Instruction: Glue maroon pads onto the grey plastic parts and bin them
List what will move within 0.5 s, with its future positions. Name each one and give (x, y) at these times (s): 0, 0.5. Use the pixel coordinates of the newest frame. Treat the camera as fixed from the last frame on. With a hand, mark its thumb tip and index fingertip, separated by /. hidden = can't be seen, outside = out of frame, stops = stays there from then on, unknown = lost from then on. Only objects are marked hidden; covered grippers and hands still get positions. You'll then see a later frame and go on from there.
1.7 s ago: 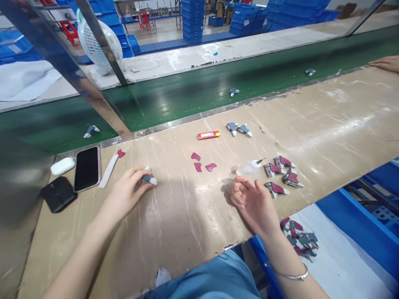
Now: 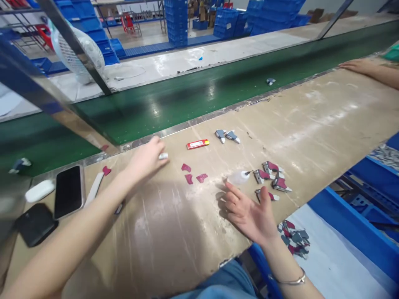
grey and white plastic part: (163, 155) (166, 270)
translucent glue bottle with needle tip: (238, 178) (235, 185)
left hand: (167, 159)/(162, 158) (177, 286)/(181, 238)
right hand: (263, 182)/(225, 186) (235, 175)/(224, 190)

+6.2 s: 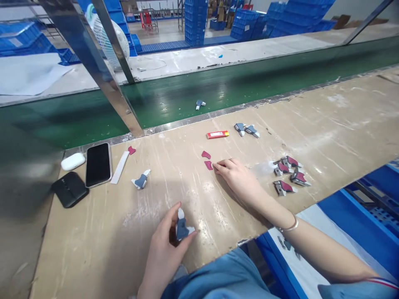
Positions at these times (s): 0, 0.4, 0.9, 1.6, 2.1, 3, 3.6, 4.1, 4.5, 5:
grey and white plastic part: (182, 228) (189, 223) (187, 223) (181, 222) (139, 229) (165, 221) (182, 228) (185, 224) (185, 221) (195, 225)
grey and white plastic part: (200, 104) (200, 104) (200, 104) (200, 104) (155, 117) (176, 173) stops
maroon pad: (205, 197) (196, 216) (184, 223) (181, 225) (138, 233) (162, 225) (179, 232) (184, 228) (183, 225) (192, 232)
left hand: (190, 228)/(179, 205) (196, 230)/(186, 201) (190, 232)/(186, 202) (191, 240)/(181, 198) (139, 233)/(131, 210) (170, 225)/(163, 205) (192, 235)/(182, 220) (187, 229)/(185, 211) (191, 224)/(186, 207) (198, 230)/(177, 225)
right hand: (218, 170)/(212, 167) (210, 220)/(199, 221) (196, 237)/(182, 228) (194, 234)/(178, 236) (156, 127)/(150, 123) (178, 200)/(166, 189) (193, 232)/(183, 233) (194, 227)/(186, 228) (194, 228)/(187, 223) (196, 229)/(194, 222)

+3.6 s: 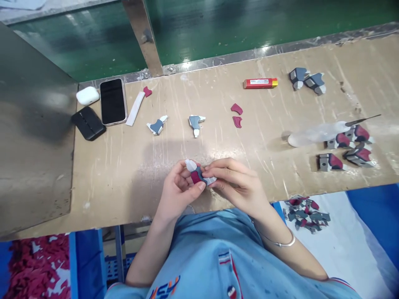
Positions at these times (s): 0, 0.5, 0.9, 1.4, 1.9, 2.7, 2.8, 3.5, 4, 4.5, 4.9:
grey and white plastic part: (198, 174) (202, 171) (202, 169) (215, 174) (214, 174) (218, 191) (219, 192) (220, 188) (221, 186) (306, 167) (330, 160)
maroon pad: (196, 176) (201, 173) (200, 171) (213, 178) (213, 177) (216, 183) (215, 185) (211, 182) hidden hidden hidden
left hand: (209, 182)/(198, 168) (205, 175)/(202, 161) (208, 173)/(204, 157) (216, 180)/(193, 170) (212, 176)/(179, 182) (217, 197)/(218, 184) (222, 201)/(217, 187) (235, 193)/(220, 181) (228, 189)/(224, 176) (195, 158)/(196, 134) (198, 128)/(199, 126)
right hand: (209, 180)/(199, 179) (210, 177)/(202, 175) (210, 177)/(204, 171) (216, 177)/(212, 171) (212, 182)/(212, 164) (219, 200)/(217, 183) (220, 202)/(217, 191) (217, 194)/(217, 179) (222, 191)/(224, 174) (307, 171)/(311, 162) (354, 150)/(310, 143)

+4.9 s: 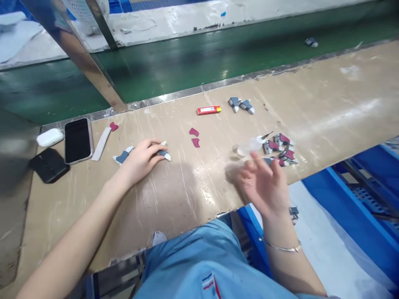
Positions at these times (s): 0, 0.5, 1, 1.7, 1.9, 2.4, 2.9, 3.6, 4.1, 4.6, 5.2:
grey and white plastic part: (163, 152) (159, 198) (165, 195) (166, 195) (166, 196) (166, 196) (167, 195) (165, 195) (158, 191) (163, 194) (165, 198)
translucent glue bottle with needle tip: (250, 147) (237, 154) (205, 185) (202, 190) (200, 193) (197, 198) (209, 195) (204, 186) (222, 152) stops
maroon pad: (196, 143) (196, 143) (196, 143) (196, 143) (196, 143) (196, 143) (196, 143) (196, 143) (196, 143) (201, 142) (166, 194)
left hand: (163, 156)/(166, 153) (165, 210)/(166, 191) (174, 205)/(169, 179) (175, 207)/(171, 179) (176, 206)/(171, 179) (174, 208)/(170, 179) (176, 206)/(170, 178) (177, 204)/(169, 179) (170, 197)/(157, 172) (173, 202)/(164, 172) (175, 207)/(168, 175)
right hand: (270, 160)/(247, 157) (243, 145)/(228, 159) (196, 193)/(198, 178) (190, 202)/(195, 179) (189, 204)/(191, 181) (193, 209)/(191, 189) (196, 213)/(197, 179) (211, 190)/(202, 176) (227, 149)/(211, 152) (199, 147)/(194, 142) (172, 203)/(156, 206)

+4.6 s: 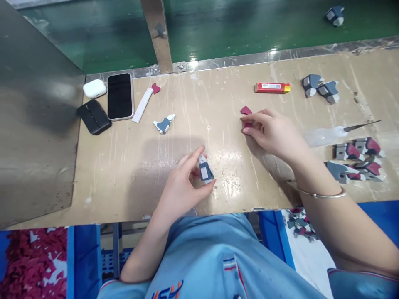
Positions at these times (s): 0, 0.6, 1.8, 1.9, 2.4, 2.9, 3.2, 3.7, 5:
grey and white plastic part: (205, 170) (209, 176) (213, 176) (213, 176) (212, 175) (218, 172) (222, 175) (225, 176) (232, 206)
maroon pad: (247, 125) (215, 171) (212, 177) (210, 177) (208, 177) (215, 173) (219, 180) hidden (229, 197)
left hand: (212, 181)/(205, 147) (214, 187)/(213, 152) (220, 185)/(212, 152) (218, 184)/(211, 153) (220, 183)/(212, 153) (223, 179)/(214, 169) (223, 182)/(211, 161) (228, 181)/(218, 171) (239, 222)/(230, 204)
right hand: (243, 130)/(238, 123) (219, 182)/(208, 181) (222, 188)/(217, 178) (220, 191)/(226, 173) (213, 191)/(227, 177) (224, 186)/(242, 175) (221, 180)/(240, 156) (220, 182)/(239, 161) (230, 213)/(223, 199)

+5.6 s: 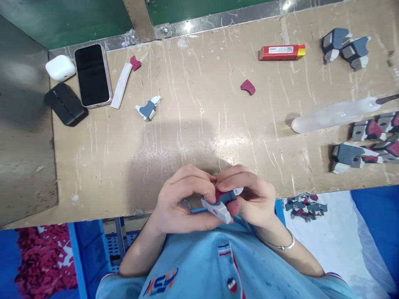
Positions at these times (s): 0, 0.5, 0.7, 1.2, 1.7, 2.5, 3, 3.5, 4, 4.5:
grey and white plastic part: (148, 109) (148, 109) (148, 109) (148, 109) (148, 109) (148, 109) (148, 109) (143, 112) (166, 154) (192, 162)
grey and white plastic part: (223, 203) (226, 203) (226, 204) (223, 206) (224, 206) (223, 199) (330, 153) (335, 155) stops
translucent glue bottle with needle tip: (332, 115) (332, 115) (332, 115) (332, 115) (332, 115) (332, 115) (332, 115) (332, 115) (331, 115) (271, 159)
left hand: (239, 226)/(218, 210) (239, 220)/(211, 207) (239, 221)/(211, 208) (239, 242)/(207, 209) (237, 247)/(207, 212) (232, 215)/(200, 197) (166, 138)/(170, 125) (152, 117)/(152, 113) (179, 165)/(154, 146) (201, 176)/(192, 139)
right hand: (224, 210)/(215, 194) (227, 216)/(227, 193) (226, 214)/(224, 195) (225, 225)/(223, 202) (220, 227)/(223, 204) (224, 219)/(224, 199) (340, 154)/(344, 156) outside/(336, 133) (354, 106)/(316, 110) (265, 168)/(253, 148)

